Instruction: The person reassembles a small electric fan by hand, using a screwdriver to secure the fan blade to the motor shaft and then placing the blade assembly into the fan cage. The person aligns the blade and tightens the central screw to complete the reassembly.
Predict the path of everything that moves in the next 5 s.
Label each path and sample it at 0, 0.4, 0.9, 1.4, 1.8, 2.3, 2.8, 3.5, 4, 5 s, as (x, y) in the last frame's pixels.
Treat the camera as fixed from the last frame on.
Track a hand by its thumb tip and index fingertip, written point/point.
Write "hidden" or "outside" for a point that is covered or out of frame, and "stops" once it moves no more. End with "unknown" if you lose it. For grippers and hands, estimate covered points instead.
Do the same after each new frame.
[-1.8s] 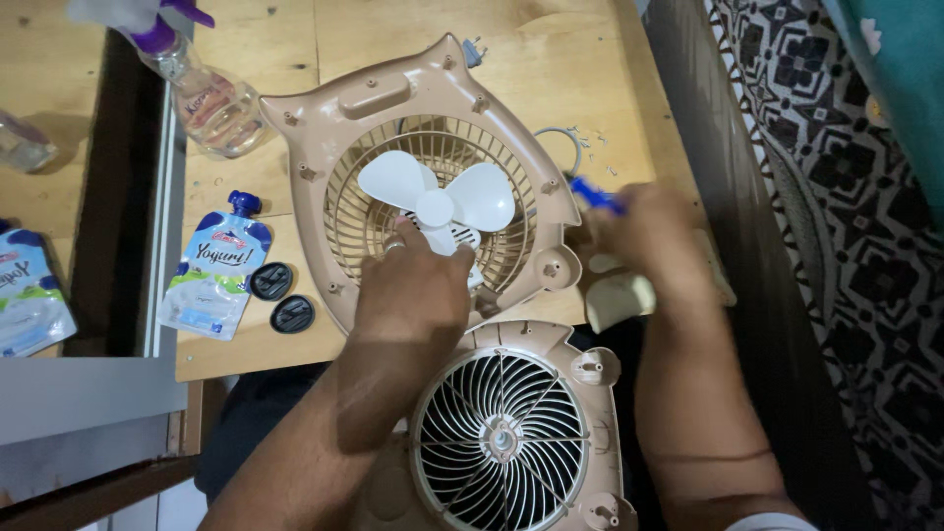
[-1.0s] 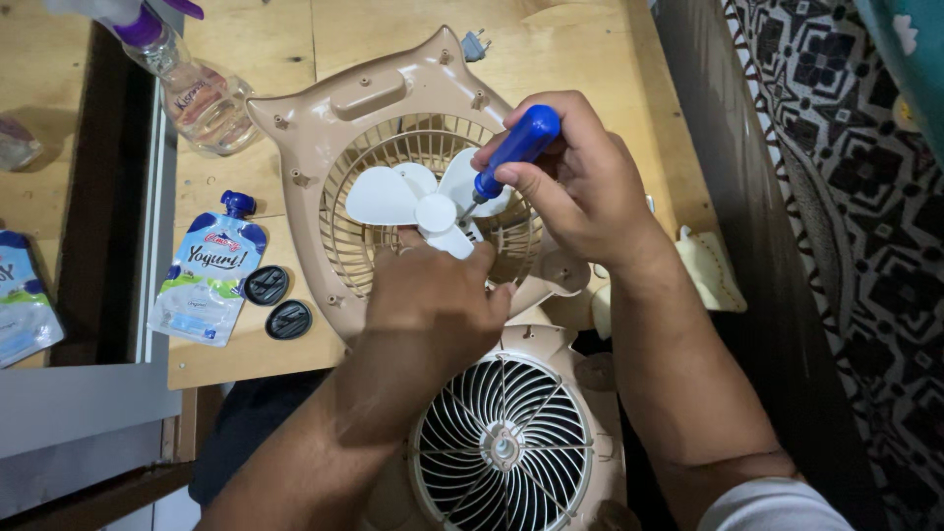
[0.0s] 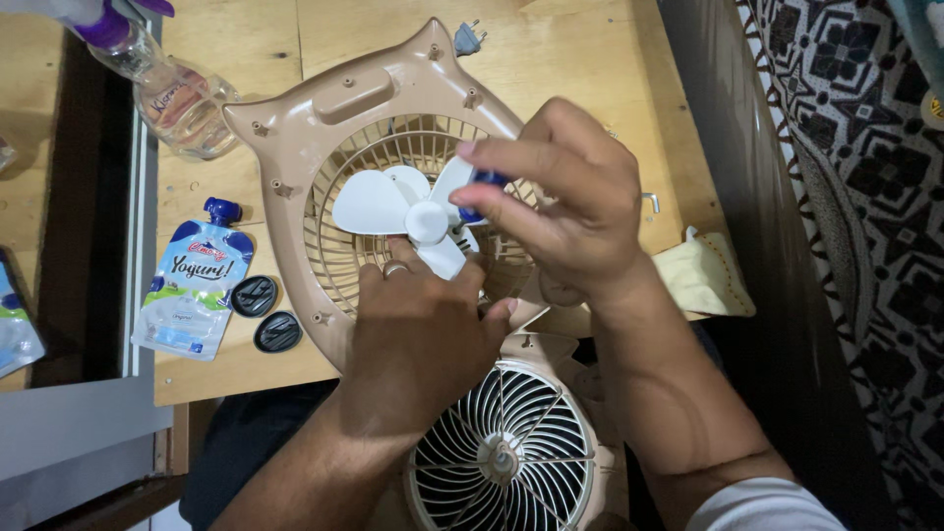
blue-handled screwdriver: (481, 189) (475, 197) (459, 198) (465, 188) (465, 184) (472, 182) (474, 180) (471, 194) (464, 204) hidden
white three-blade fan propeller: (426, 223) (429, 221) (422, 202) (420, 197) (418, 196) (426, 198) (431, 193) (425, 186) stops
left hand: (510, 312)/(473, 274) (513, 317)/(452, 236) (453, 268)/(423, 207) (471, 254)/(429, 192) (479, 254)/(427, 181) (489, 254)/(426, 179) (493, 259)/(436, 179) (494, 255)/(435, 177) stops
right hand: (468, 200)/(473, 143) (459, 203)/(466, 162) (446, 210)/(459, 165) (457, 194)/(483, 160) (449, 170)/(452, 130) (458, 183)/(464, 132) (457, 174)/(502, 143) (499, 190)/(504, 171) (498, 174)/(492, 161) (477, 163)/(473, 158)

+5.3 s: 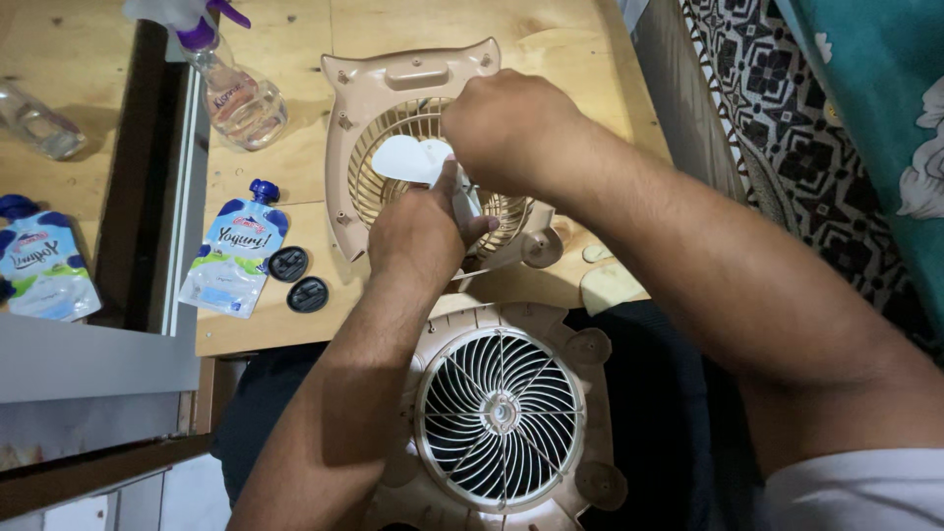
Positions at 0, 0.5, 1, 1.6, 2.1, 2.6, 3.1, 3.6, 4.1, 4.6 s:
blue-handled screwdriver: hidden hidden (482, 177) (486, 163) (489, 151) (505, 126) (558, 127) (565, 132) (544, 120) (457, 147)
beige cat-eared fan housing with handle: (429, 162) (429, 162) (433, 166) (427, 161) (426, 158) (433, 155) (433, 152) (421, 145) (420, 146) (410, 157)
white three-blade fan propeller: (438, 167) (439, 167) (446, 171) (436, 168) (442, 171) (445, 175) (440, 166) (430, 151) (428, 155) (419, 171)
left hand: (496, 227)/(449, 159) (499, 228)/(450, 157) (498, 231)/(432, 149) (497, 224)/(437, 153) (491, 223)/(431, 185) (485, 240)/(431, 181) (497, 247)/(435, 190) (502, 226)/(430, 185) (506, 245)/(462, 217) (499, 242)/(460, 214)
right hand: (489, 150)/(485, 144) (477, 160)/(478, 150) (518, 165)/(510, 156) (476, 157)/(477, 157) (518, 135)/(496, 129) (521, 137)/(514, 111) (569, 117)/(590, 107) (583, 134)/(608, 115) (554, 118)/(581, 94) (448, 175)/(468, 119)

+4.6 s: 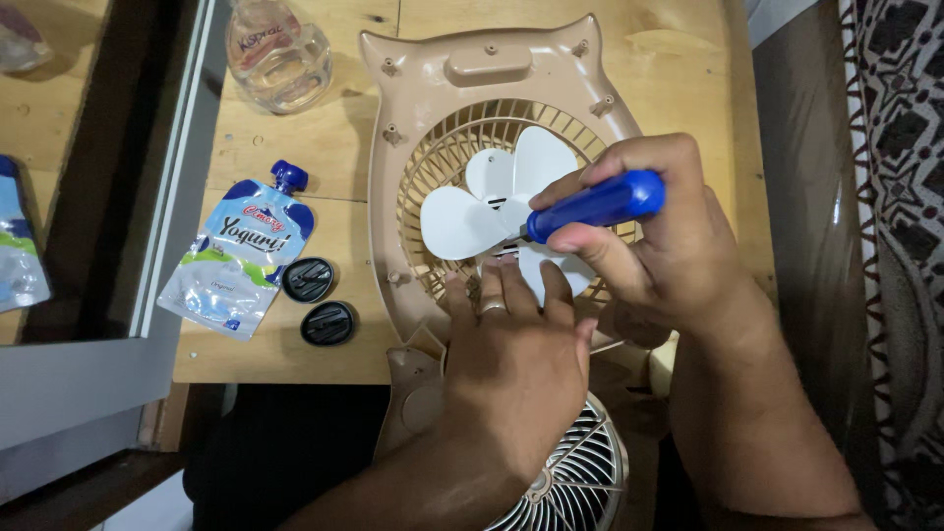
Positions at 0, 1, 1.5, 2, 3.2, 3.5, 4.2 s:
blue-handled screwdriver: (583, 209) (546, 208) (561, 239) (543, 196) (555, 216) (543, 221) (577, 219)
beige cat-eared fan housing with handle: (501, 192) (509, 192) (515, 192) (518, 185) (519, 212) (526, 217) (533, 137)
white three-blade fan propeller: (516, 221) (513, 221) (530, 225) (526, 223) (553, 260) (553, 260) (560, 174)
left hand: (589, 320)/(541, 267) (583, 338)/(539, 271) (586, 331)/(540, 286) (576, 340)/(544, 306) (520, 220)/(517, 173) (446, 212)/(437, 147) (429, 221)/(400, 117)
right hand: (558, 241)/(610, 176) (561, 230)/(535, 150) (540, 217)/(557, 154) (524, 209)/(554, 162) (535, 243)/(521, 161) (595, 203)/(573, 180) (620, 260)/(618, 238)

